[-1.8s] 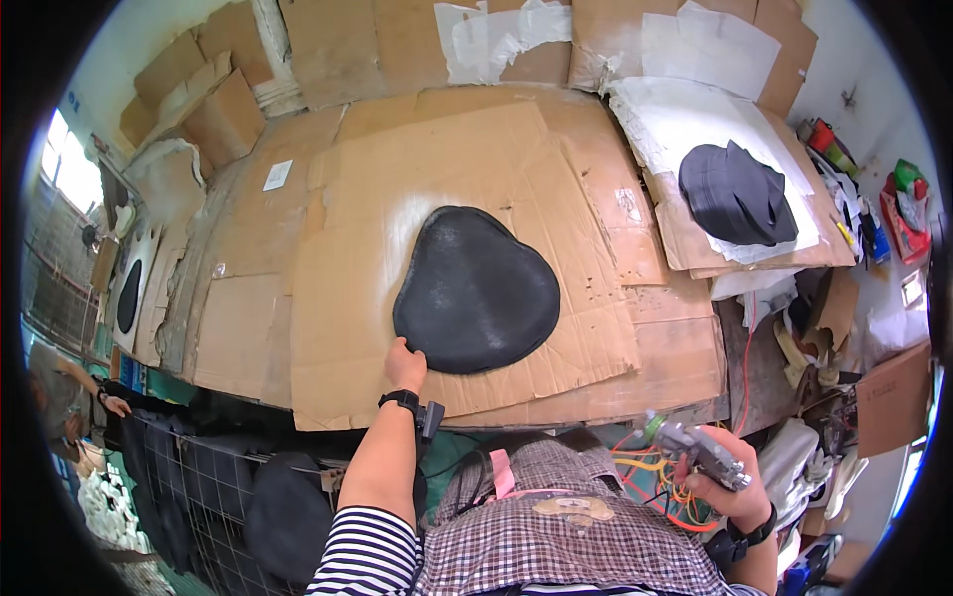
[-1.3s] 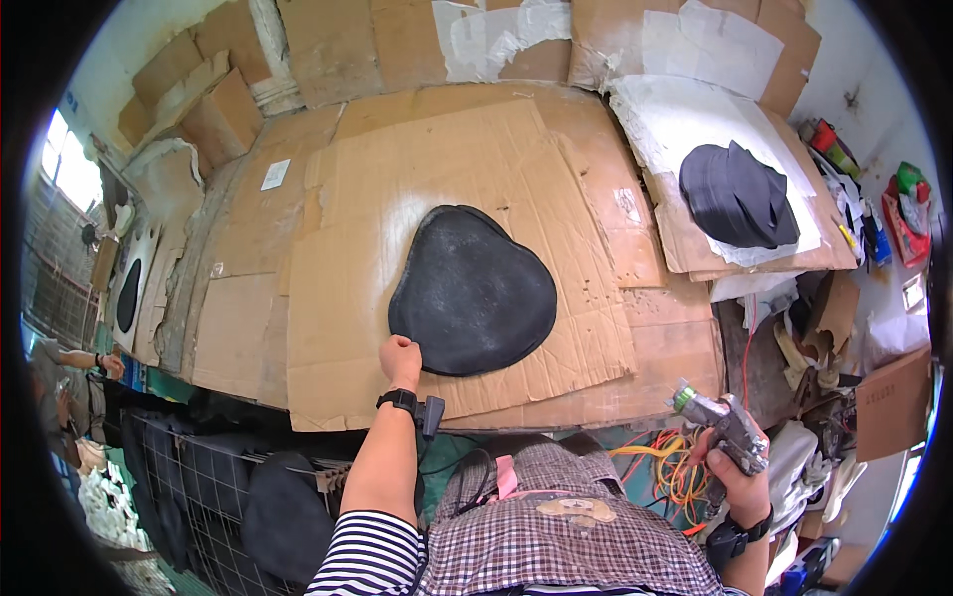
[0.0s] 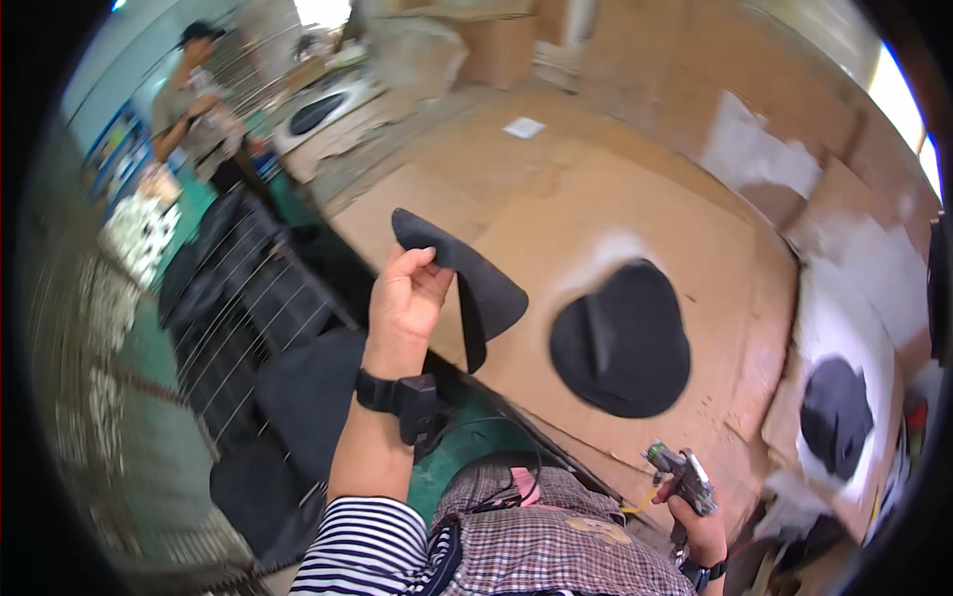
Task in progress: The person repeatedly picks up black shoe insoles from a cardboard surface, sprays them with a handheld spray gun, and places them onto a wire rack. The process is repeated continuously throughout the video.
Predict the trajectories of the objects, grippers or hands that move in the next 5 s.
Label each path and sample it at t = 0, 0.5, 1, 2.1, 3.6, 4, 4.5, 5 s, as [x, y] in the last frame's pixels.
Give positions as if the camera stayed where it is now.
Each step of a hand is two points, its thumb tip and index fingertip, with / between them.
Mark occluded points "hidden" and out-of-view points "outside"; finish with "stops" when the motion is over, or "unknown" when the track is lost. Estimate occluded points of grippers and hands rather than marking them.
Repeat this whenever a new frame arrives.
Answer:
metal spray gun with green nozzle: [685, 475] [596, 438] [607, 446] [723, 552] [700, 543] [740, 536] [737, 540] [757, 539]
black pear-shaped insole: [474, 283] [192, 302] [215, 367] stops
left hand: [427, 253]/[418, 233] [178, 332]/[166, 324] [245, 386]/[254, 388] [492, 340]/[490, 331] [481, 342]/[481, 335] [482, 348]/[481, 341] [505, 353]/[503, 348] [534, 348]/[532, 343]
right hand: [668, 502]/[678, 464] [590, 462]/[587, 460] [594, 478]/[596, 436] [698, 567]/[719, 535] [671, 558]/[697, 522] [720, 542]/[738, 520] [715, 555]/[732, 525] [734, 554]/[751, 524]

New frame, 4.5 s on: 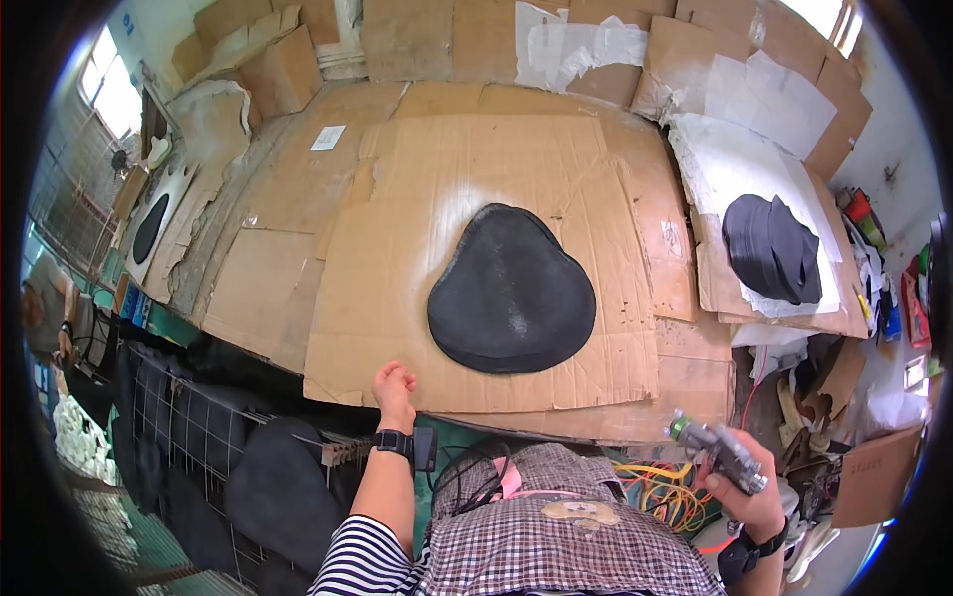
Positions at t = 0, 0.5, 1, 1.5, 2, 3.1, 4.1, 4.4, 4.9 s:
metal spray gun with green nozzle: [724, 451] [748, 435] [744, 446] [754, 425] [759, 404] [585, 403] [515, 420] [470, 418] [485, 414]
black pear-shaped insole: [509, 292] [509, 292] [510, 291] [510, 289] [513, 278] [220, 373] [199, 431] stops
left hand: [402, 368]/[398, 363] [427, 346]/[424, 341] [443, 340]/[436, 334] [451, 333]/[449, 334] [470, 308]/[465, 292] [159, 385]/[147, 383] [181, 510]/[174, 510] unknown
right hand: [707, 479]/[710, 437] [730, 464]/[734, 421] [730, 478]/[731, 432] [740, 450]/[744, 411] [746, 427]/[746, 397] [584, 430]/[577, 409] [517, 451]/[505, 414] [480, 443]/[457, 417] [494, 436]/[466, 406]

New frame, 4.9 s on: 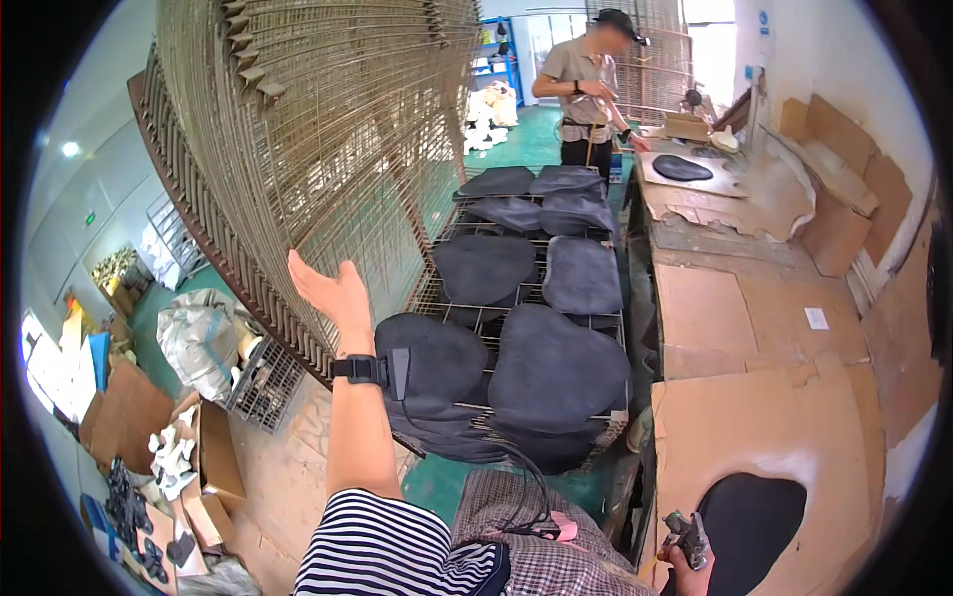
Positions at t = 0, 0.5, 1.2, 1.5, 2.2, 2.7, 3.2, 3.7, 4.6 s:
metal spray gun with green nozzle: [688, 536] [686, 592] outside hidden outside outside hidden hidden hidden
hinged wire rack shelf: [380, 186] [505, 268] [542, 290] stops
left hand: [340, 265]/[292, 251] [461, 368]/[467, 350] [650, 463]/[662, 456] [654, 473]/[664, 466] [643, 452]/[653, 447] [655, 461]/[662, 456] [673, 469]/[675, 469] [704, 480]/[710, 474] [710, 487]/[714, 475]
right hand: [672, 546]/[690, 521] outside/[685, 581] outside unknown

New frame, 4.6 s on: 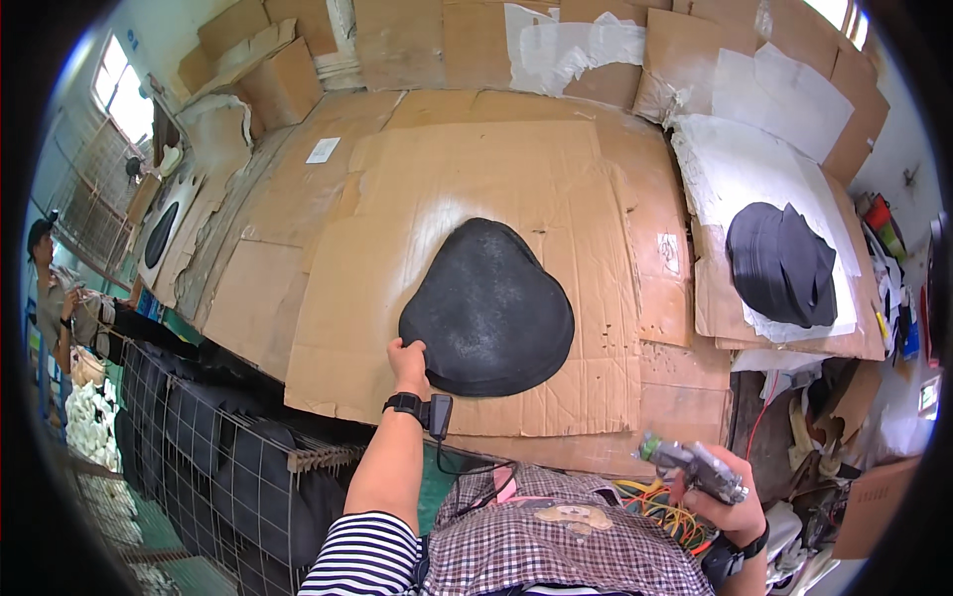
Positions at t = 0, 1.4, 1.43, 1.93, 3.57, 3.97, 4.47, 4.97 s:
metal spray gun with green nozzle: [700, 468] [432, 464] [429, 465] [507, 453] [669, 531] [662, 514] [657, 531] [691, 514]
black pear-shaped insole: [485, 310] [240, 577] [247, 585] stops
left hand: [418, 348]/[408, 338] outside outside outside [340, 394]/[316, 376] [382, 382]/[379, 373] [409, 358]/[405, 349] [412, 356]/[408, 349]
right hand: [686, 496]/[690, 446] [443, 493]/[424, 458] [441, 494]/[420, 459] [512, 486]/[496, 446] [640, 553]/[663, 507] [636, 544]/[655, 491] [633, 559]/[651, 510] [660, 537]/[680, 492]

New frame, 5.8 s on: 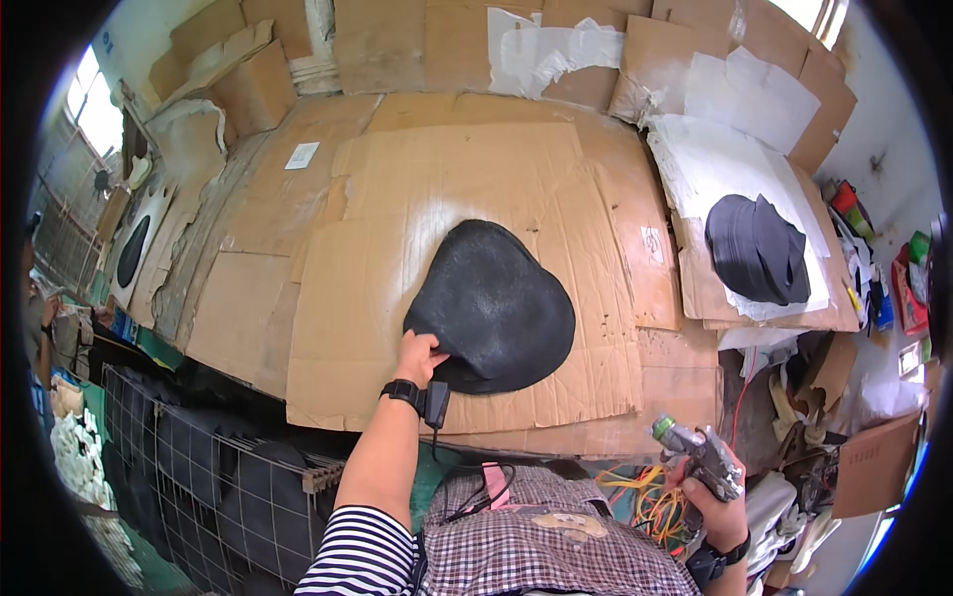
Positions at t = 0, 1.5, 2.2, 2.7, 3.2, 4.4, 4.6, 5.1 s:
metal spray gun with green nozzle: [704, 454] [502, 440] [698, 420] [735, 466] [677, 462] [705, 463] [703, 458] [687, 476]
black pear-shaped insole: [490, 305] [280, 512] [269, 514] stops
left hand: [435, 340]/[430, 326] [337, 572]/[314, 587] [301, 484]/[296, 472] [373, 412]/[357, 394] [372, 417]/[361, 399] [397, 389]/[395, 381] [404, 368]/[403, 363] [418, 356]/[408, 344]
right hand: [685, 482]/[693, 440] [519, 472]/[490, 431] [686, 447]/[684, 409] [718, 489]/[727, 445] [655, 491]/[660, 449] [684, 490]/[692, 450] [682, 485]/[687, 443] [667, 509]/[673, 460]

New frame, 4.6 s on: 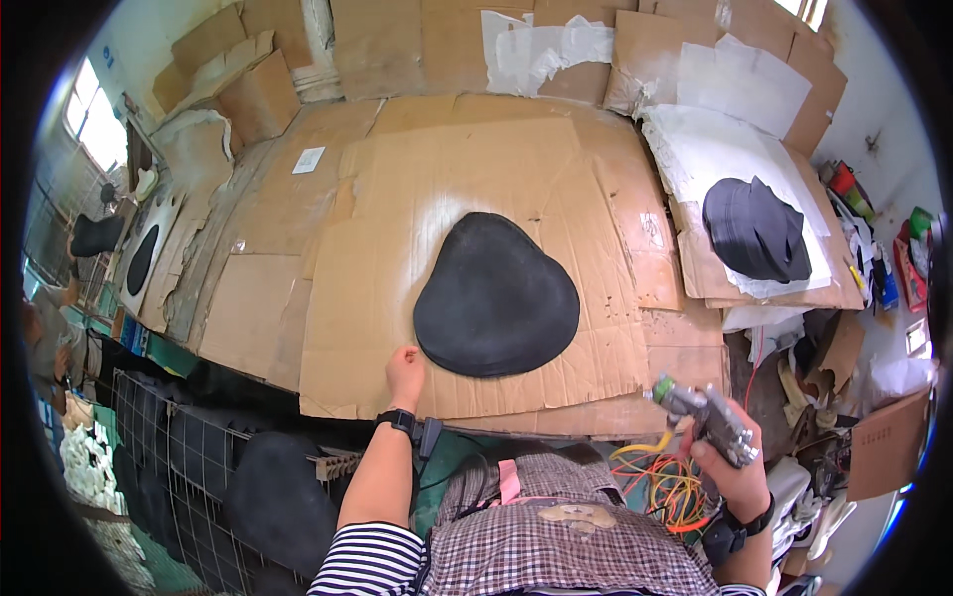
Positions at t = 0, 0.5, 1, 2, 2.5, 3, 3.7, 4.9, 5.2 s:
metal spray gun with green nozzle: [710, 419] [696, 440] [738, 441] [719, 447] [674, 417] [568, 397] [525, 415] [612, 403] [620, 412]
black pear-shaped insole: [494, 297] [497, 296] [496, 297] [494, 294] [456, 250] [217, 418] [195, 457] [188, 463] [188, 463]
left hand: [416, 356]/[415, 351] [429, 343]/[420, 333] [434, 336]/[431, 333] [442, 348]/[427, 330] [436, 249]/[421, 213] [209, 376]/[188, 357] [233, 465]/[231, 460] [303, 440]/[293, 430] [264, 515]/[252, 518]
right hand: [691, 447]/[694, 405] [678, 474]/[681, 424] [718, 467]/[727, 425] [706, 479]/[708, 432] [664, 450]/[662, 412] [575, 428]/[563, 415] [534, 440]/[527, 434] [607, 438]/[601, 395] [617, 439]/[613, 405]

